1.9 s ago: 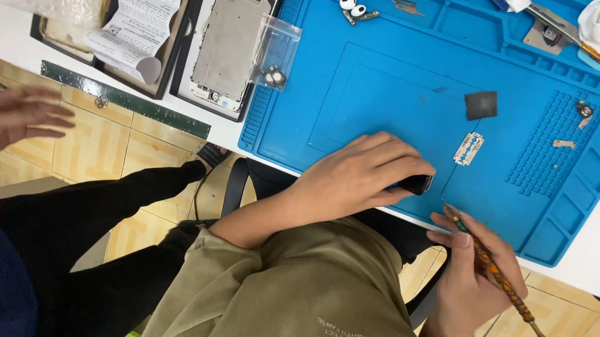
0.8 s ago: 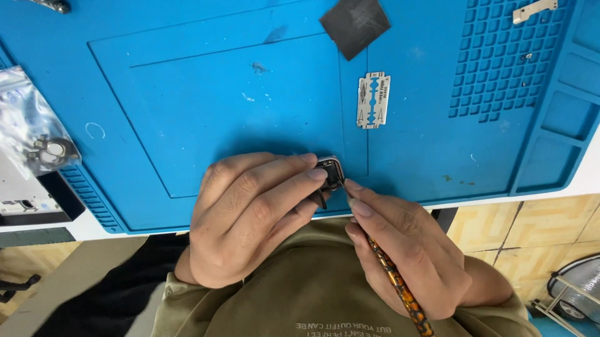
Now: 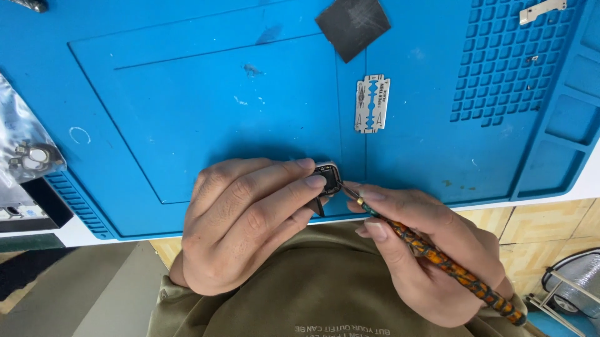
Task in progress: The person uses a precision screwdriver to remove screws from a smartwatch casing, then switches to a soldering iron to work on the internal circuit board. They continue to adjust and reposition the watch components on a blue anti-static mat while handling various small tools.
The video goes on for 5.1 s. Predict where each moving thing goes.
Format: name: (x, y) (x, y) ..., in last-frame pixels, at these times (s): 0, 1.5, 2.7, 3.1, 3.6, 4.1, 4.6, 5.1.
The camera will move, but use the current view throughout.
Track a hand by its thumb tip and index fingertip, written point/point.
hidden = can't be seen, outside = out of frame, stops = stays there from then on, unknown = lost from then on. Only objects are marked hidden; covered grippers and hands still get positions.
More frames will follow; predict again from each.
craft knife with orange patterned handle: (436, 256) (446, 242) (446, 245) (447, 245) (446, 246) (437, 241) (433, 248) (425, 279)
left hand: (315, 213)/(317, 179) (313, 211)/(315, 177) (311, 206)/(317, 173) (311, 205)/(317, 174) (309, 206)/(315, 176) (315, 196)/(317, 177) (310, 201)/(319, 178) (308, 210)/(317, 182)
right hand: (364, 221)/(370, 193) (379, 207)/(380, 187) (371, 212)/(372, 190) (373, 211)/(379, 190) (374, 213)/(381, 192) (369, 227)/(354, 198) (362, 237)/(351, 204) (352, 247)/(343, 214)

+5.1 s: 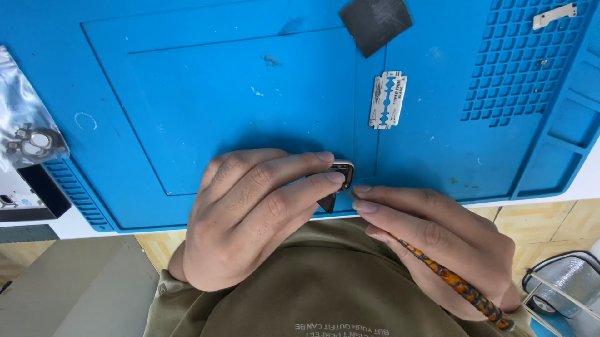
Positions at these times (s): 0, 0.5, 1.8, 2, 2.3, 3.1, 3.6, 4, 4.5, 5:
smartwatch with opened screen: (338, 178) (343, 180) (340, 187) (342, 187) (345, 186) (352, 177) (352, 176) (349, 166) (347, 156) (341, 153)
craft knife with orange patterned handle: (441, 271) (435, 278) (452, 279) (458, 271) (458, 279) (434, 287) (500, 235) (478, 219) (456, 203) (456, 201)
left hand: (326, 201)/(336, 173) (326, 211)/(338, 175) (321, 212)/(336, 178) (326, 211)/(338, 179) (325, 210)/(340, 177) (330, 200)/(343, 169) (331, 202)/(342, 172) (335, 197)/(334, 167) (330, 184)/(329, 156) (325, 184)/(324, 151)
right hand: (365, 240)/(359, 207) (363, 235)/(365, 215) (374, 243)/(365, 214) (374, 241)/(373, 211) (378, 245)/(371, 216) (379, 240)/(367, 218) (433, 216)/(413, 183) (394, 191)/(392, 173) (392, 186)/(385, 164) (389, 177)/(384, 160)

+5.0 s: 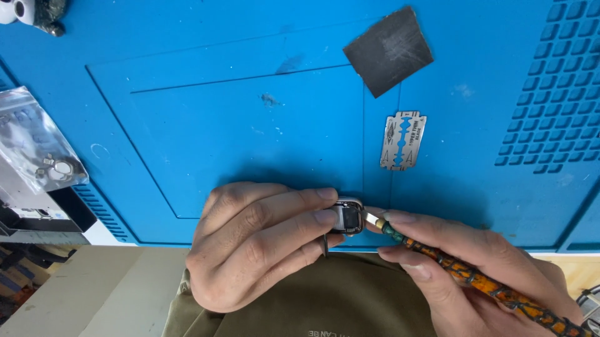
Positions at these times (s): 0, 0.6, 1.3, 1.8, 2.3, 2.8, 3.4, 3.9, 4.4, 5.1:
smartwatch with opened screen: (345, 217) (343, 218) (341, 218) (341, 218) (342, 220) (345, 220) (344, 222) (346, 221) (347, 223) (390, 270)
craft knife with orange patterned handle: (478, 281) (476, 282) (472, 286) (477, 286) (471, 294) (469, 297) (458, 305) (456, 306) (453, 311) outside
left hand: (326, 249)/(326, 215) (325, 244)/(324, 215) (323, 245)/(326, 217) (323, 245)/(326, 217) (323, 246)/(326, 221) (321, 247)/(328, 221) (320, 248)/(328, 220) (325, 242)/(328, 220) (328, 248)/(332, 223) (377, 289)/(374, 270)
right hand: (402, 239)/(399, 215) (399, 240)/(394, 216) (395, 239)/(395, 215) (392, 246)/(397, 215) (394, 243)/(391, 224) (395, 249)/(385, 228) (377, 275)/(375, 235) (383, 275)/(380, 234) (380, 285)/(378, 239) outside

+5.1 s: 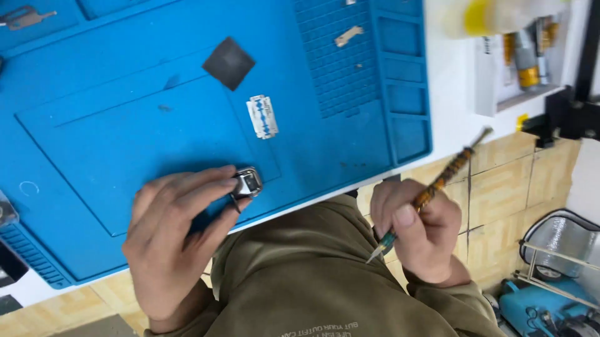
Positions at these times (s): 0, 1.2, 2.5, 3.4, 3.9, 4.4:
smartwatch with opened screen: (246, 183) (259, 220) (235, 237) (223, 214) (228, 223) (236, 227)
craft knife with orange patterned handle: (431, 192) (532, 36) stops
left hand: (246, 203)/(231, 183) (258, 239)/(244, 212) (241, 242)/(222, 227) (225, 224)/(213, 203) (235, 235)/(218, 206) (240, 236)/(222, 213)
right hand: (399, 210)/(386, 228) outside (536, 24)/(562, 20) outside outside outside

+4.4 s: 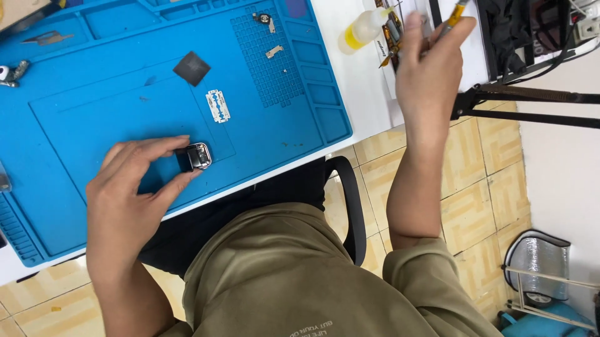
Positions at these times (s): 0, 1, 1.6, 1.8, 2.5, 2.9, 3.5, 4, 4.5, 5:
smartwatch with opened screen: (194, 157) (186, 163) (183, 165) (180, 167) (180, 167) (180, 167) (180, 167) (180, 167) (178, 155) (172, 153)
silver and gold precision screwdriver: (448, 24) (338, 77) (332, 69) (315, 105) (313, 171) (315, 171) (323, 175) (328, 152) (199, 141) (190, 140)
left hand: (198, 172)/(183, 143) (194, 181)/(180, 146) (195, 183)/(185, 145) (211, 198)/(181, 172) (245, 241)/(223, 230) (246, 234)/(224, 223) (245, 229)/(224, 217) (198, 195)/(155, 137) (177, 158)/(174, 130) (172, 165)/(166, 136)
right hand: (416, 16)/(435, 35) (311, 85)/(354, 40) (310, 73)/(369, 33) (304, 116)/(350, 56) (294, 194)/(373, 129) (290, 193)/(380, 133) (298, 189)/(393, 152) (300, 154)/(389, 132) (204, 148)/(195, 129) (199, 141)/(174, 132)

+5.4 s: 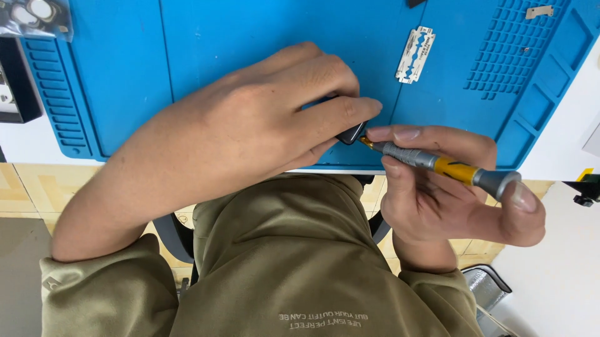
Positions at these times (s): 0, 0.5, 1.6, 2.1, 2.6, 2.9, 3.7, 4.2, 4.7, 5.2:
smartwatch with opened screen: (351, 131) (343, 133) (342, 136) (342, 136) (335, 137) (336, 136) (331, 135) (331, 132) (391, 146) (393, 137)
silver and gold precision screwdriver: (436, 164) (415, 165) (405, 174) (389, 186) (376, 189) (375, 190) (382, 191) (382, 186) outside outside
left hand: (345, 120)/(369, 104) (336, 110)/(358, 106) (334, 117)/(352, 113) (329, 120)/(343, 119) (319, 117)/(334, 125) (318, 128)/(338, 121) (315, 142)/(342, 127) (311, 143)/(337, 124) (363, 173)/(408, 139) (369, 163)/(414, 126)
right hand: (400, 148)/(502, 198) (383, 147)/(463, 203) (375, 155)/(448, 216) (378, 181)/(423, 234) (371, 189)/(405, 238) (367, 183)/(402, 236) (348, 183)/(410, 242) (348, 159)/(368, 159) (594, 178)/outside outside

